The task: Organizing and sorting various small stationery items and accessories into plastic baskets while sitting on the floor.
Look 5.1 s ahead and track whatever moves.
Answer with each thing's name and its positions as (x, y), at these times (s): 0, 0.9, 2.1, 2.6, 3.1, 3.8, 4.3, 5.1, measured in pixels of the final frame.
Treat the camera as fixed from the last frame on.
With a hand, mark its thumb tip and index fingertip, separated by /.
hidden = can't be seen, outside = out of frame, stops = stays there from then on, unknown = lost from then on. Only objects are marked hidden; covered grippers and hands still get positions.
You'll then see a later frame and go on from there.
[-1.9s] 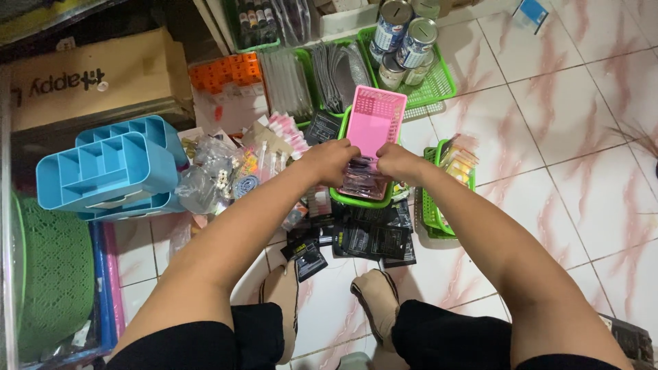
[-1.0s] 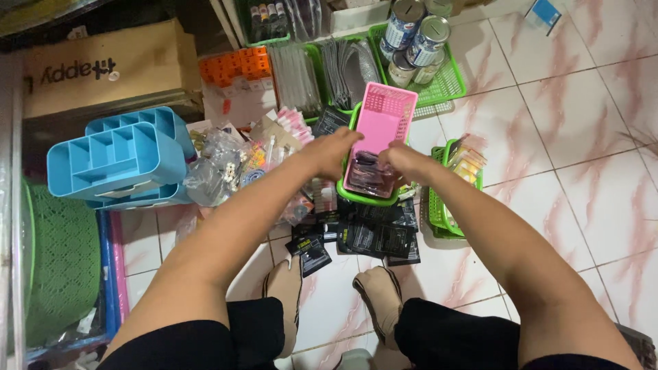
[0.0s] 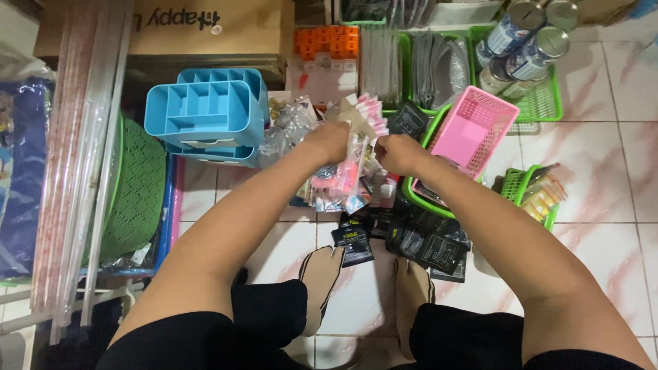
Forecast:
small clear packet of blue hair ties: (325, 171) (336, 158) (491, 138) (465, 162) (462, 167) (462, 165) (463, 161) hidden
clear bag of pink and multicolored hair bands: (337, 173) (339, 171) (338, 155) stops
left hand: (339, 145)/(341, 130) (327, 164)/(327, 148) (458, 144)/(463, 112) (444, 152)/(450, 147) (440, 161)/(450, 151) (436, 162)/(441, 152) (435, 159)/(448, 147) (343, 112)/(350, 105)
right hand: (378, 158)/(379, 152) (361, 156)/(366, 142) (493, 134)/(492, 132) (472, 169)/(465, 157) (469, 171)/(462, 158) (468, 179)/(462, 158) (479, 172)/(475, 150) (404, 130)/(406, 127)

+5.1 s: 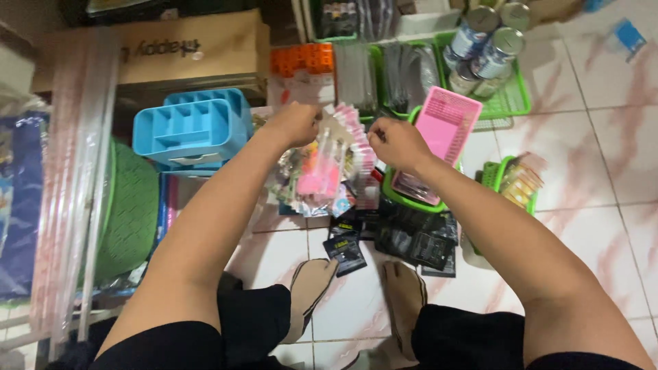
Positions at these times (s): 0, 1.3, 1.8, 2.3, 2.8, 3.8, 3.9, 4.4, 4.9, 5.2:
bunch of clear packets of bead bracelets: hidden (281, 136) (277, 142) (278, 143) (276, 139) (284, 148) (284, 146) (287, 140) (310, 118) (347, 136)
left hand: (313, 124)/(319, 118) (276, 157)/(276, 147) (271, 164)/(273, 162) (270, 162)/(268, 145) (271, 153)/(272, 140) (286, 151)/(282, 140) (294, 142)/(288, 138) (295, 165)/(278, 132) (322, 146)/(306, 117) (355, 154)/(358, 140)
right hand: (369, 136)/(372, 134) (298, 151)/(298, 143) (301, 163)/(296, 151) (301, 164)/(302, 155) (298, 156)/(292, 143) (298, 142)/(292, 132) (296, 140)/(291, 129) (303, 146)/(287, 121) (316, 130)/(315, 100) (354, 145)/(350, 117)

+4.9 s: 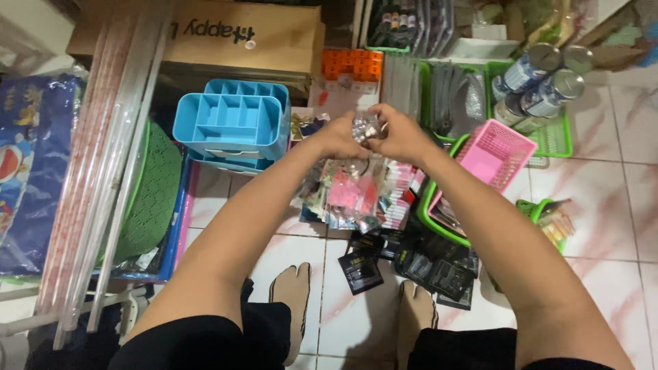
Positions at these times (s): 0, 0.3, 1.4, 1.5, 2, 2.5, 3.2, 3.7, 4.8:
bunch of clear packets of bead bracelets: (365, 129) (399, 153) (399, 196) stops
clear bag of pink and multicolored hair bands: (353, 187) (353, 187) (348, 177) (345, 176) (353, 164) stops
round bead bracelet in clear packet: hidden (393, 189) (364, 246) stops
navy hair bow on white card: (313, 126) (313, 126) hidden hidden hidden hidden (377, 125) (458, 156) (477, 162)
gold hair bow on white card: (298, 123) (298, 123) hidden hidden hidden hidden hidden hidden (483, 137)
left hand: (367, 158)/(353, 125) (402, 173)/(404, 157) (324, 119)/(319, 111) (318, 130)/(313, 120) (320, 131)/(313, 106) (318, 137)/(317, 125) (372, 119)/(369, 107) (444, 149)/(444, 141) (477, 141)/(479, 122)
right hand: (368, 142)/(371, 110) (404, 163)/(402, 134) (372, 149)/(370, 125) (361, 152)/(357, 129) (341, 136)/(337, 130) (332, 144)/(327, 130) (394, 120)/(389, 116) (471, 152)/(472, 142) (488, 161)/(485, 153)

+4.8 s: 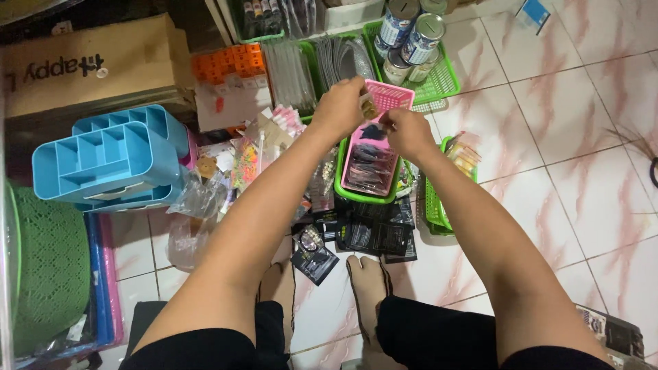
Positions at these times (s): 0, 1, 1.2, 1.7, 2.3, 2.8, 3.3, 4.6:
navy hair bow on white card: (373, 133) (387, 101) (385, 103) (385, 107) (380, 118) (376, 128) stops
gold hair bow on white card: (368, 107) (369, 125) (374, 127) (374, 132) (381, 118) (382, 123) (379, 112) (383, 104)
left hand: (368, 112)/(363, 93) (363, 117)/(354, 108) (368, 117)/(358, 110) (368, 124)/(364, 114) (367, 117)/(365, 105) (365, 123)/(364, 107) (363, 128)/(364, 112) (355, 120)/(369, 98)
right hand: (389, 127)/(384, 121) (401, 110)/(402, 96) (401, 109)/(403, 98) (401, 107)/(403, 98) (399, 113)/(395, 102) (397, 126)/(394, 121) (394, 117)/(393, 109) (400, 108)/(402, 100)

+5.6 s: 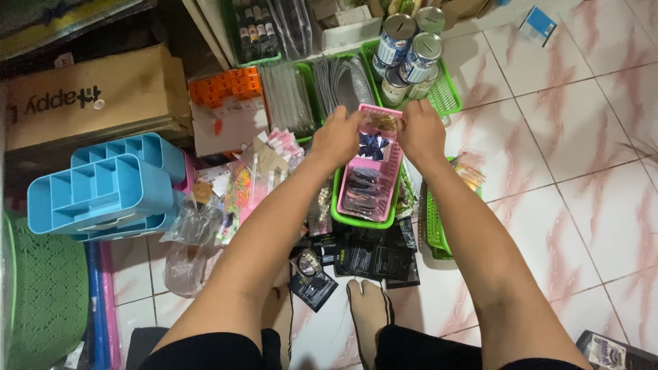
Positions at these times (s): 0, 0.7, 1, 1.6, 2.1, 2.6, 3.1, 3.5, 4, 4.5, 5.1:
small clear accessory packet: hidden hidden hidden hidden hidden (361, 163) (383, 155) (379, 173) (364, 185) stops
left hand: (353, 132)/(363, 115) (280, 157)/(285, 146) (258, 170)/(263, 161) (297, 164)/(297, 160) (293, 157)/(292, 154) (350, 139)/(350, 133) (371, 147)/(379, 134) (362, 156)/(365, 156) (337, 149)/(337, 133) (321, 158)/(327, 148) (341, 140)/(336, 135)
right hand: (398, 120)/(407, 116) (321, 169)/(328, 161) (319, 210)/(320, 199) (334, 172)/(338, 166) (346, 156)/(347, 151) (387, 146)/(383, 125) (403, 150)/(399, 144) (398, 167)/(392, 162) (387, 160)/(380, 154) (367, 156)/(360, 151) (374, 143)/(373, 139)

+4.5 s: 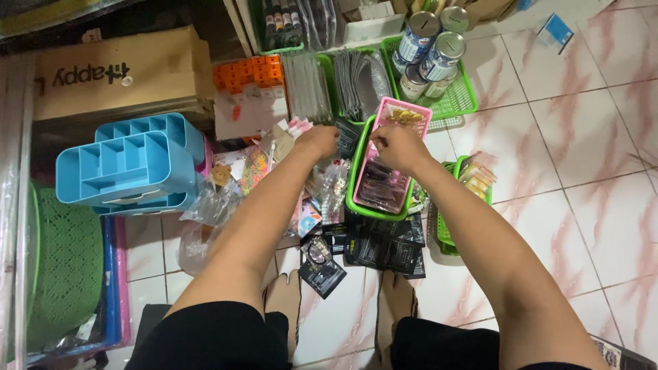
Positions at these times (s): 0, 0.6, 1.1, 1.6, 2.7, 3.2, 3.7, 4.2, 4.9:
small clear accessory packet: hidden (348, 134) (390, 124) (393, 115) (388, 118) (388, 121) (390, 117) (393, 118) (398, 116)
left hand: (331, 144)/(337, 135) (353, 126)/(349, 121) (386, 115)/(385, 98) (382, 95)/(382, 97) (395, 109)/(393, 103) (393, 110)/(392, 105) (383, 115)/(380, 109) (386, 111)/(385, 103) (384, 122)/(381, 114)
right hand: (379, 143)/(372, 138) (386, 130)/(385, 126) (406, 115)/(406, 112) (412, 113)/(413, 108) (396, 119)/(397, 120) (396, 124)/(395, 123) (400, 121)/(407, 122) (404, 117)/(410, 117) (403, 124)/(408, 113)

